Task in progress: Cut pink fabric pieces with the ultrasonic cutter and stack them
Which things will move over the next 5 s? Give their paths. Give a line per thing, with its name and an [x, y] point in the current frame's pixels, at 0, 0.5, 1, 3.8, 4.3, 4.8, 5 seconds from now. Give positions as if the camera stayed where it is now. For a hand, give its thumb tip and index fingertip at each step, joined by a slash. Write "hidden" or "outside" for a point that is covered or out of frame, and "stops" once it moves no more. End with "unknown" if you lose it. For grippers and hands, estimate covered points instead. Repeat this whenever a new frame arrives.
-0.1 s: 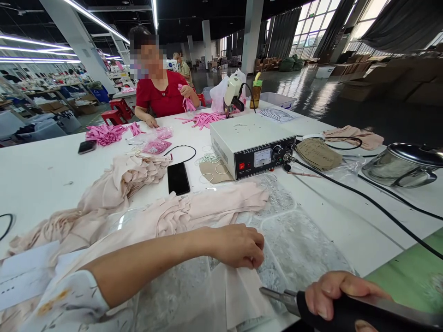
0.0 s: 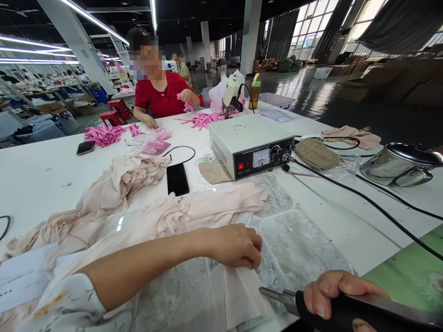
black ultrasonic cutter with metal tip: hidden hidden [389, 329] hidden hidden [381, 319] [376, 308]
pale pink fabric piece: [237, 293] [239, 291] [238, 289] [242, 289] [246, 288] [249, 294] [249, 294]
left hand: [252, 265]/[249, 271] [249, 266]/[248, 268] [249, 264]/[248, 268] [252, 262]/[251, 263] [235, 296]/[240, 297] [245, 306]/[245, 302] [245, 312]/[243, 309]

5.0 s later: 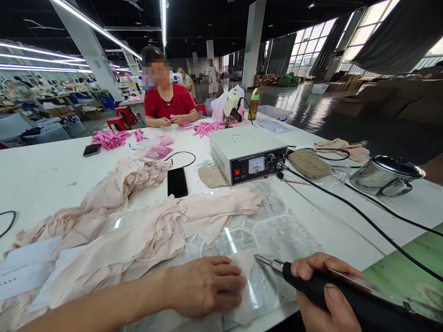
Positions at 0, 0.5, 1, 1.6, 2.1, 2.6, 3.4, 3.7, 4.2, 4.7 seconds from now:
black ultrasonic cutter with metal tip: [344, 294] [343, 292] [342, 290] [338, 297] [341, 293] [358, 299] [344, 291] [344, 290] [345, 284] [337, 285]
pale pink fabric piece: [239, 290] [233, 296] [231, 285] [230, 282] [231, 288] stops
left hand: [235, 306]/[233, 304] [237, 280]/[241, 284] [239, 266]/[241, 261] [238, 256]/[240, 254] [241, 274]/[247, 268] [243, 279]/[245, 274] [242, 275]/[238, 276] stops

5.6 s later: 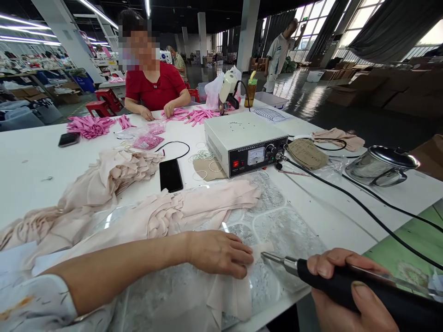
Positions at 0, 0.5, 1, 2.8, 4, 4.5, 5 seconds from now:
black ultrasonic cutter with metal tip: [352, 287] [350, 282] [343, 292] hidden [340, 301] [337, 291] [334, 290]
right hand: [352, 276]/[350, 266] [345, 270]/[346, 263] [353, 286]/[348, 272] unknown

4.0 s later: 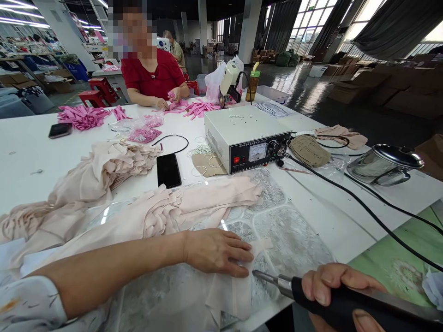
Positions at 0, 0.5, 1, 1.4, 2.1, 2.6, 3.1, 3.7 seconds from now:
black ultrasonic cutter with metal tip: [347, 307] [345, 297] [343, 296] [346, 296] [341, 295] [340, 296] [339, 298] [351, 306]
right hand: [365, 303]/[350, 287] [354, 294]/[346, 280] [350, 294]/[341, 278] [350, 293]/[342, 277] [338, 284]/[339, 279] [348, 295]/[341, 282] [343, 295]/[335, 283] [370, 305]/[359, 288]

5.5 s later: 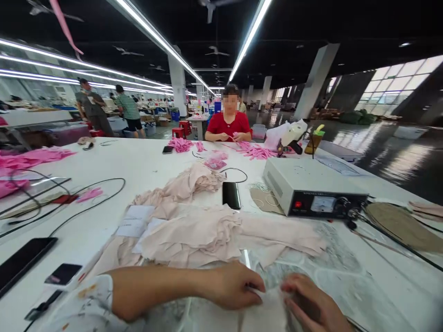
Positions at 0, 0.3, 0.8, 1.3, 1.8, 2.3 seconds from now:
pale pink fabric piece: [262, 314] [256, 309] [261, 298] [261, 297] [258, 296] [230, 252]
left hand: [256, 307]/[263, 306] [251, 282]/[264, 294] [249, 276]/[267, 292] [252, 276]/[259, 289] [256, 275]/[252, 286] [217, 247]/[214, 254]
right hand: [285, 298]/[280, 299] [274, 299]/[262, 276] [278, 290]/[273, 290] [289, 283]/[287, 300] [282, 281]/[287, 299] [260, 238]/[259, 245]

